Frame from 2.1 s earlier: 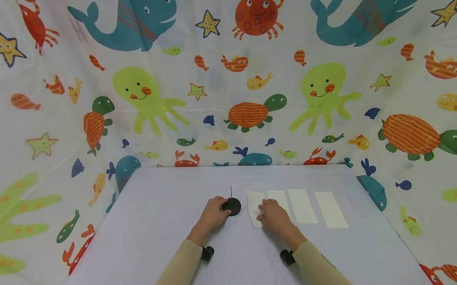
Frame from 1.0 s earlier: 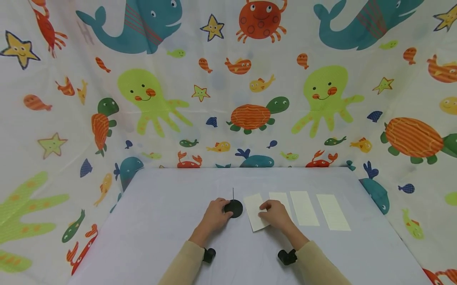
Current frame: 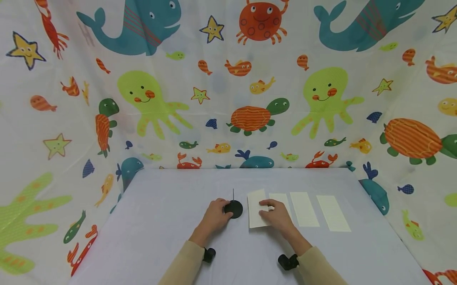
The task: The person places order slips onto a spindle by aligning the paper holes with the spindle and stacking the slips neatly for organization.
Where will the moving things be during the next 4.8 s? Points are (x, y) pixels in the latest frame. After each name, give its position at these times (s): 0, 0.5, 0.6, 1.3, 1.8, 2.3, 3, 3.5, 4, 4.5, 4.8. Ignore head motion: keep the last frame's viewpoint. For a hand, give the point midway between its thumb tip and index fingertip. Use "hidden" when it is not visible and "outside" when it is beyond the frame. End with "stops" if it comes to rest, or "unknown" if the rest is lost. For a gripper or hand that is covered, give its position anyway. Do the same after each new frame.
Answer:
white paper order slip: (258, 209) (255, 205) (255, 203) (252, 199) (246, 199) (245, 200) (243, 202) (243, 203) (242, 203) (241, 203) (241, 206)
left hand: (227, 209) (227, 209) (226, 209) (225, 209) (224, 206) (222, 194) (228, 184) (229, 185) (228, 185) (228, 185) (227, 189)
right hand: (257, 209) (254, 206) (254, 205) (250, 201) (245, 201) (243, 201) (241, 202) (243, 204) (241, 205) (241, 207) (241, 210)

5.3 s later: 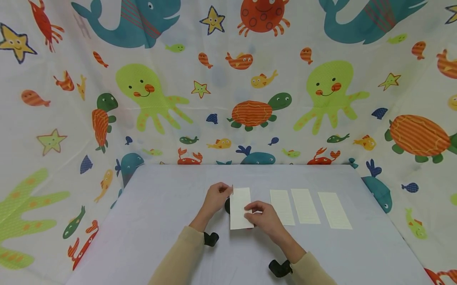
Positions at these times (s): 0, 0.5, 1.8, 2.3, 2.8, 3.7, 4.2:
white paper order slip: (241, 208) (240, 212) (240, 219) stops
left hand: (228, 190) (228, 194) (227, 201) (228, 205) stops
right hand: (240, 212) (240, 220) (242, 231) (241, 231) (246, 232) (260, 222) (269, 217)

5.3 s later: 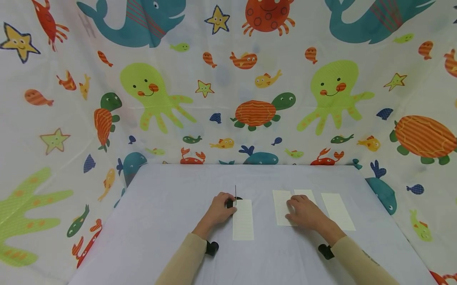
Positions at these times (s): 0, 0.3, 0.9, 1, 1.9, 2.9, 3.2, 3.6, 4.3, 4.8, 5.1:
white paper order slip: (283, 207) (283, 207) (283, 207) (283, 208) (280, 211) (281, 210) (280, 209) (275, 211) (266, 211) (265, 208) (263, 208)
right hand: (284, 212) (285, 212) (285, 212) (284, 212) (284, 212) (281, 209) (279, 209) (274, 210) (264, 210) (262, 207) (259, 207)

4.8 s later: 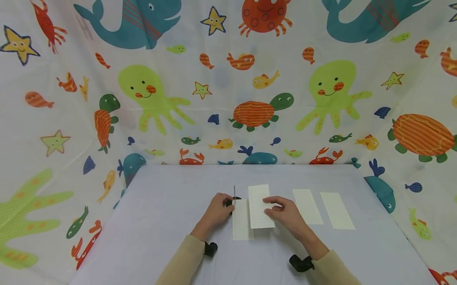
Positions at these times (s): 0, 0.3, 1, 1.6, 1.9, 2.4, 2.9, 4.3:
white paper order slip: (261, 207) (259, 206) (252, 201) (246, 200) stops
left hand: (229, 204) (226, 202) (224, 190) (228, 182) stops
right hand: (260, 207) (258, 206) (252, 202) (245, 200) (244, 200) (244, 203) stops

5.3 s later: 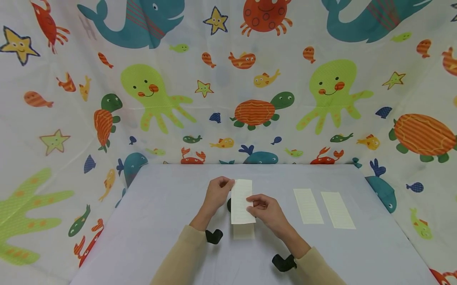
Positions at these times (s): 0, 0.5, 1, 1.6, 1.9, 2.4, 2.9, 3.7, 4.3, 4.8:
white paper order slip: (243, 201) (242, 204) (243, 212) (242, 216) stops
left hand: (230, 183) (229, 187) (229, 194) (229, 198) (228, 200) (228, 200) (231, 205) stops
right hand: (243, 205) (243, 207) (243, 216) (244, 223) (245, 225) (245, 225) (245, 226) (260, 221) (273, 217) (285, 209)

